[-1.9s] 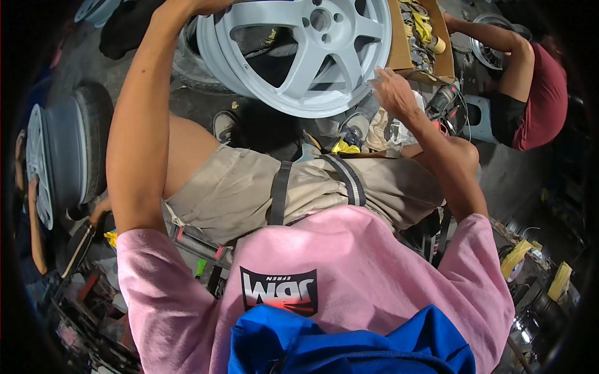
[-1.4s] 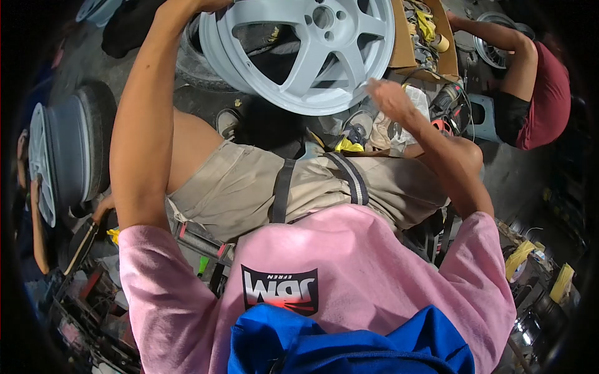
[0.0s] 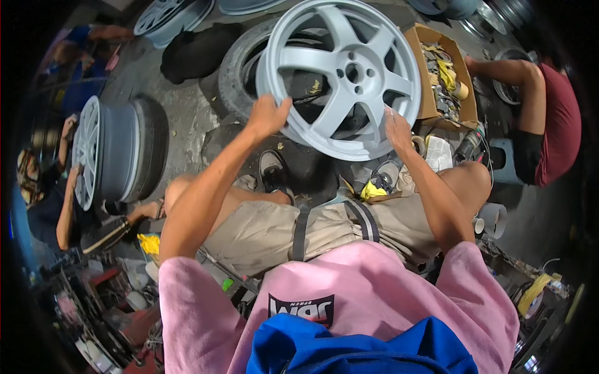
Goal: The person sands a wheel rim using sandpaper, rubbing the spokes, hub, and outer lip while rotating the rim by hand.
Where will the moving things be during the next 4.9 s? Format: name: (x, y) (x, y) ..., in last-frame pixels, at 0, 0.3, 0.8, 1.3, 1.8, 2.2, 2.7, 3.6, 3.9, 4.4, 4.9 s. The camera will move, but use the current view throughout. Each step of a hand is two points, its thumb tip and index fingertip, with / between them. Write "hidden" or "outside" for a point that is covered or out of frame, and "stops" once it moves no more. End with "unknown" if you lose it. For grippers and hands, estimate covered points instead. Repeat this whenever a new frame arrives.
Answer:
light gray six-spoke wheel rim: (348, 77) (350, 81) (348, 80) (349, 81) (350, 82) (351, 81) (349, 81) (346, 82) (344, 83) (342, 78) (297, 69)
small piece of sandpaper: (387, 112) (355, 132) (348, 151) (356, 151) (339, 150) (289, 88) (361, 164) (278, 84) (359, 167) (402, 156) (416, 46)
left hand: (291, 99)/(278, 111) (286, 30)/(277, 28) (296, 27)/(284, 23) (295, 26)/(284, 23) (288, 34)/(278, 29) (289, 37)/(278, 35) (284, 33)/(275, 36) (254, 37)/(250, 43) (267, 37)/(259, 40) (280, 55)/(274, 46) (225, 66)/(219, 66)
right hand: (387, 109)/(387, 107) (358, 120)/(346, 125) (350, 161)/(343, 149) (355, 156)/(347, 149) (340, 160)/(332, 149) (285, 94)/(290, 95) (361, 162)/(357, 158) (277, 87)/(283, 87) (363, 168)/(359, 159) (403, 144)/(402, 144) (408, 39)/(416, 47)

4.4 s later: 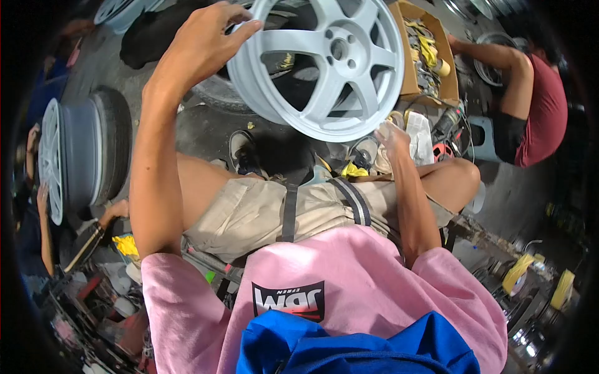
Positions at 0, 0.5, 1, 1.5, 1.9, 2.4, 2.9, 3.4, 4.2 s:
light gray six-spoke wheel rim: (333, 54) (281, 42) (281, 45) (273, 56) (297, 49) (301, 48) (320, 52) (318, 53) (332, 56)
small piece of sandpaper: (383, 133) (402, 22) (267, 95) (286, 118) outside (415, 78) (323, 152) (386, 91) (319, 124)
left hand: (259, 25)/(251, 15) (190, 42)/(183, 43) (179, 39)/(171, 48) (178, 43)/(169, 54) (214, 40)/(207, 46) (258, 9)/(251, 11) (281, 12)/(262, 24) (254, 30)/(244, 26) (284, 116)/(284, 113)
right hand: (384, 121)/(383, 120) (394, 14)/(400, 22) (286, 96)/(266, 97) (304, 116)/(281, 122) outside (409, 71)/(411, 77) (332, 137)/(319, 140) (389, 87)/(386, 89) (325, 132)/(318, 124)

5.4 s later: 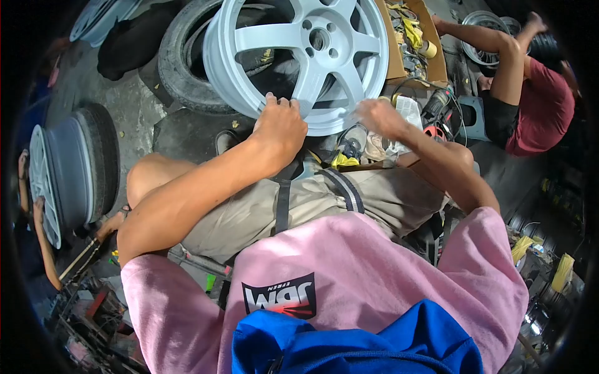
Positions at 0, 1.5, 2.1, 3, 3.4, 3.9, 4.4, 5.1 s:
small piece of sandpaper: (356, 114) (375, 82) (361, 88) (341, 113) (339, 116) (338, 115) (353, 97) hidden
left hand: (284, 134)/(282, 128) (234, 37)/(215, 46) (252, 86)/(237, 98) unknown
right hand: (362, 118)/(358, 113) (367, 82)/(367, 76) (360, 84)/(359, 92) (338, 113)/(342, 113) (338, 119)/(339, 116) (335, 118)/(339, 116) (359, 97)/(355, 88) unknown

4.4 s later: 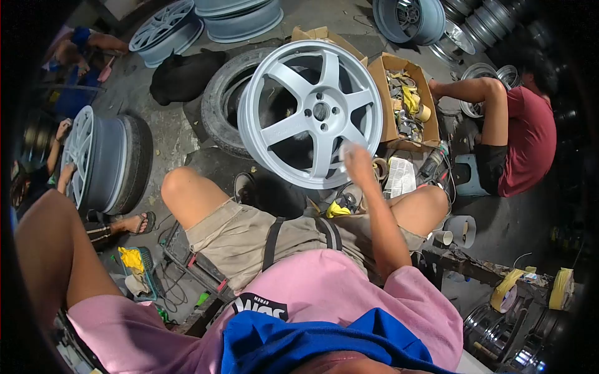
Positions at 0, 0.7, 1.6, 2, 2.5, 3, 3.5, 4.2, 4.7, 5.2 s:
small piece of sandpaper: (344, 152) hidden hidden hidden hidden hidden (366, 134) (316, 168) (285, 160) (288, 164)

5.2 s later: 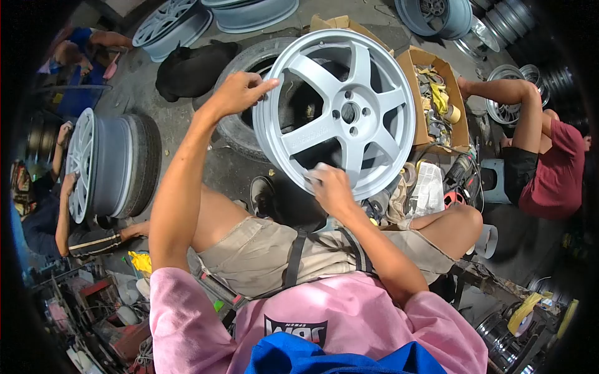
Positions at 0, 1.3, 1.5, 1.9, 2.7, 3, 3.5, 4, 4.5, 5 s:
small piece of sandpaper: (314, 176) (304, 157) (314, 176) (319, 179) (333, 189) (281, 137) (357, 191) (337, 190) (346, 193) (339, 198)
left hand: (277, 83)/(263, 95) (291, 67)/(283, 57) (291, 67)/(284, 56) (291, 67)/(281, 56) (293, 65)/(282, 53) (292, 66)/(279, 54) (290, 64)/(279, 52) (287, 67)/(280, 55) (280, 77)/(271, 69) (281, 94)/(266, 94)
right hand: (317, 181)/(309, 174) (304, 163)/(302, 161) (321, 180)/(317, 178) (325, 182)/(314, 174) (337, 196)/(331, 189) (286, 144)/(285, 141) (363, 198)/(355, 192) (344, 197)/(338, 192) (354, 201)/(344, 194) (346, 206)/(335, 195)

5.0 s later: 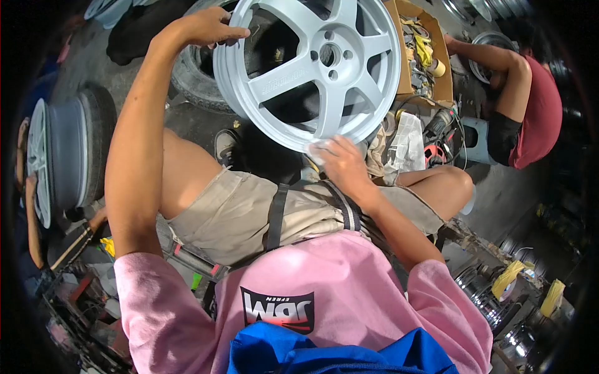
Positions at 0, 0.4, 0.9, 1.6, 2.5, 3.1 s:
small piece of sandpaper: (318, 151) (275, 115) (252, 108) (340, 138) (307, 139) (302, 129)
left hand: (248, 33)/(230, 35) (247, 36)/(228, 39) (237, 35)/(221, 43) (234, 26)/(219, 39) (243, 26)/(225, 40) (250, 27)/(225, 40)
right hand: (327, 160)/(314, 147) (275, 128)/(268, 114) (252, 111)/(253, 104) (340, 143)/(331, 129) (305, 142)/(308, 132) (299, 137)/(302, 135)

